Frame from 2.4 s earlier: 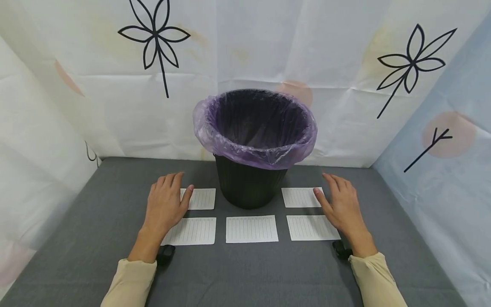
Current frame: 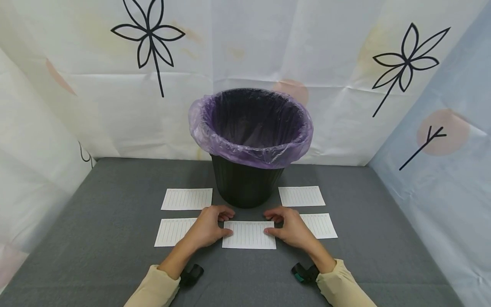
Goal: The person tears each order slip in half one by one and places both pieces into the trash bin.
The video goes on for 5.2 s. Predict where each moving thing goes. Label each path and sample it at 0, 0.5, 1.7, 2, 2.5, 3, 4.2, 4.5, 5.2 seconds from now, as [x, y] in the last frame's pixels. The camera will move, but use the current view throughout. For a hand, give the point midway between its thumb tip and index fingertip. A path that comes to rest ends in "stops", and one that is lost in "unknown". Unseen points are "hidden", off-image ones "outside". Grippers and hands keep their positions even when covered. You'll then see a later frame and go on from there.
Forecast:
left hand: [232, 225] [233, 225] [244, 223] [246, 223] [249, 224] [251, 225] [248, 228] [247, 227] [244, 227]
right hand: [264, 225] [265, 228] [257, 222] [256, 223] [254, 224] [253, 224] [250, 228] [251, 226] [253, 225]

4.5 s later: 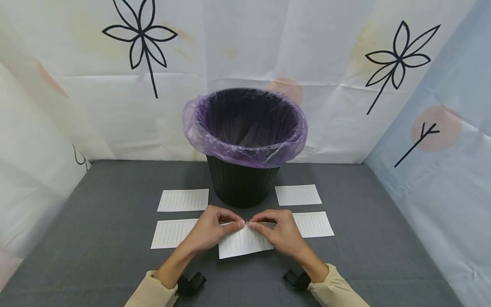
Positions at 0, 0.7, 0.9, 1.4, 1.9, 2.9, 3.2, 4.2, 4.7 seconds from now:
white lined order slip: [246, 240] [246, 238] [245, 237] [238, 232] [228, 218] [224, 215] [226, 199] [228, 124] [232, 94]
left hand: [243, 227] [240, 227] [240, 226] [233, 217] [223, 209] [228, 198] [232, 183] [236, 103] [244, 73]
right hand: [247, 226] [250, 225] [250, 224] [254, 220] [259, 217] [278, 203] [284, 190] [288, 111] [282, 70]

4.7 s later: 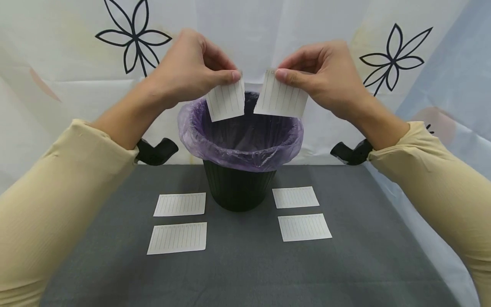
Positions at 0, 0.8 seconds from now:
white lined order slip: [226, 98] [231, 84]
left hand: [238, 77] [238, 62]
right hand: [276, 74] [256, 63]

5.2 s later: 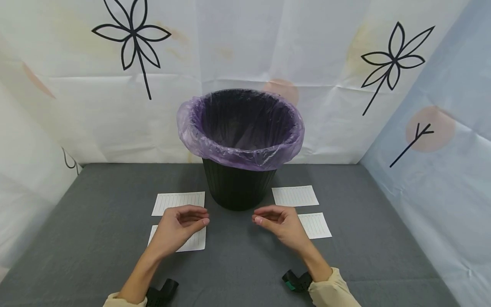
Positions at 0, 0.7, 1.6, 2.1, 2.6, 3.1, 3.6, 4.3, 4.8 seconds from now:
white lined order slip: [193, 241] [193, 241] [178, 239] [182, 240] [190, 242] [193, 244] [207, 245] [237, 228] [238, 228]
left hand: [206, 218] [172, 220] [165, 233] [170, 236] [177, 236] [180, 237] [195, 233] [231, 219] [236, 220]
right hand: [254, 219] [245, 226] [243, 229] [231, 231] [206, 229] [201, 232] [214, 233] [243, 219] [241, 220]

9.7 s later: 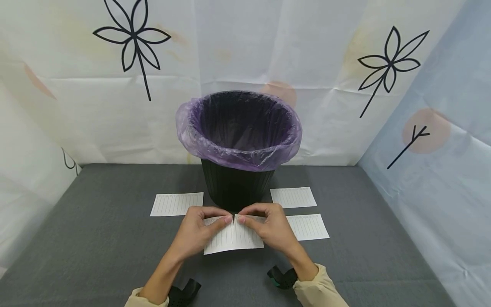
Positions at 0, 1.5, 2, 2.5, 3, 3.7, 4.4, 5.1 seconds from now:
white lined order slip: [234, 234] [229, 226] [215, 222] [212, 223] [216, 220] [223, 208] [227, 177] [227, 130]
left hand: [231, 220] [218, 220] [210, 214] [208, 211] [209, 210] [214, 198] [218, 163] [221, 113]
right hand: [237, 220] [249, 213] [258, 205] [263, 201] [263, 201] [271, 194] [282, 171] [284, 122]

